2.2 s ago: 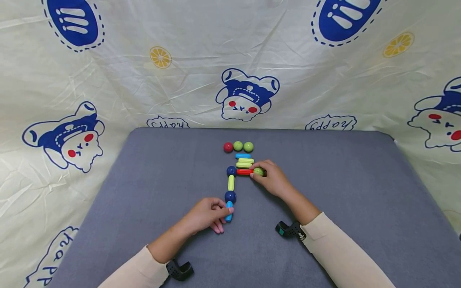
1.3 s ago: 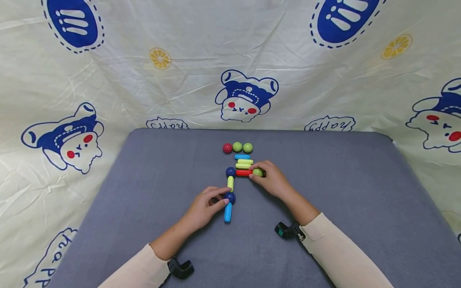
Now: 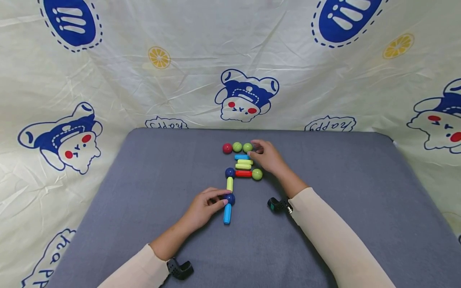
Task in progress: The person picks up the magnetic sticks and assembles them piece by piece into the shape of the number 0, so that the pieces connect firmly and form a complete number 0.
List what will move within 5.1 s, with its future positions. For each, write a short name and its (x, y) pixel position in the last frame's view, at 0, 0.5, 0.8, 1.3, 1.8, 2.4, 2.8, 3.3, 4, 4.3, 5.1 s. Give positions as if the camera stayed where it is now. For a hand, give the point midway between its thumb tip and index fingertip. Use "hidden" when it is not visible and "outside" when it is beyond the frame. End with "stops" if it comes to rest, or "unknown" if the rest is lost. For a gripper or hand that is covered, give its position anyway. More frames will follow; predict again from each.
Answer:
green magnetic ball: (248, 148) (248, 148) (248, 148) (248, 149) (244, 167) (234, 208) (229, 226) (226, 231) stops
right hand: (257, 146) (255, 147) (256, 146) (256, 148) (252, 165) (241, 206) (237, 222) (234, 229) (234, 228) (235, 225) (253, 176)

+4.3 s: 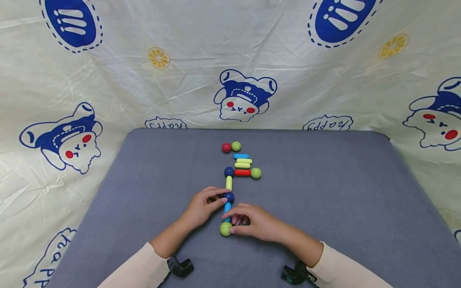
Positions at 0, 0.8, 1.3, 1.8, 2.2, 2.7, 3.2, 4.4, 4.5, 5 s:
yellow-green magnetic stick: (243, 166) (243, 166) (243, 166) (242, 166) (241, 165) (241, 165) (246, 167) (247, 211) (245, 215) (241, 225)
right hand: (234, 222) (252, 174) (252, 164) (252, 164) (250, 164) (249, 165) (254, 166) (254, 210) (252, 214) (247, 223)

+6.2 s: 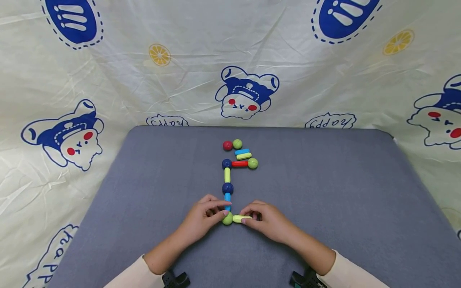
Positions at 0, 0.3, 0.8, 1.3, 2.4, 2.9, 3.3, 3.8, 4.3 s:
green magnetic ball: (238, 144) (238, 144) (238, 144) (238, 144) (237, 144) (241, 143) (249, 144) (254, 159) (258, 185)
right hand: (248, 217) (247, 217) (255, 191) (255, 164) (243, 142) (247, 141) (255, 142) (260, 157) (264, 182)

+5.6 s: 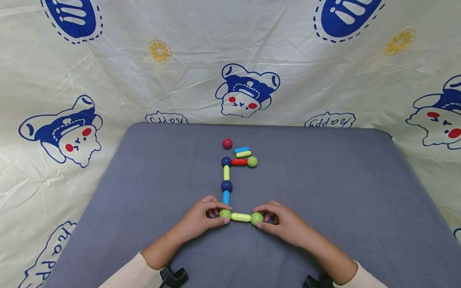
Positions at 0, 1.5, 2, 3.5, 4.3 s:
left hand: (238, 214) (238, 196) (242, 168) (248, 149) (248, 151)

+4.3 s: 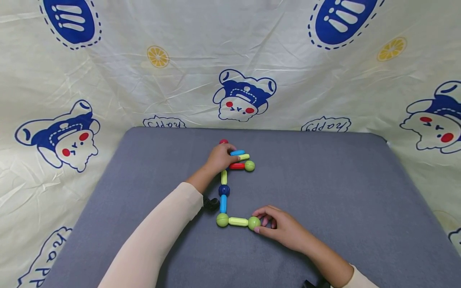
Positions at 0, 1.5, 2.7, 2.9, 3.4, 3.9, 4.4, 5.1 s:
light blue magnetic stick: (238, 153) (228, 150) (249, 191) (251, 196) (254, 206) stops
left hand: (246, 154) (236, 151) (257, 191) (258, 198) (263, 205) (262, 203) (262, 203) (256, 189)

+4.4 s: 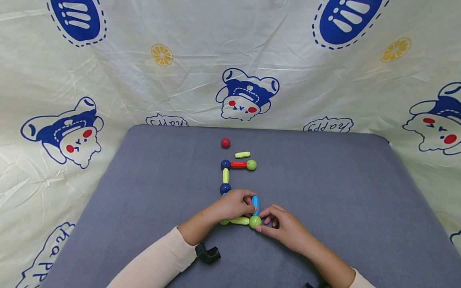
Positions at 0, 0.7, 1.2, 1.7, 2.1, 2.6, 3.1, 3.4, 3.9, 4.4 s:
left hand: (264, 202) (258, 188) (246, 164) (240, 153) (237, 147) (236, 144) (239, 143) (237, 146) stops

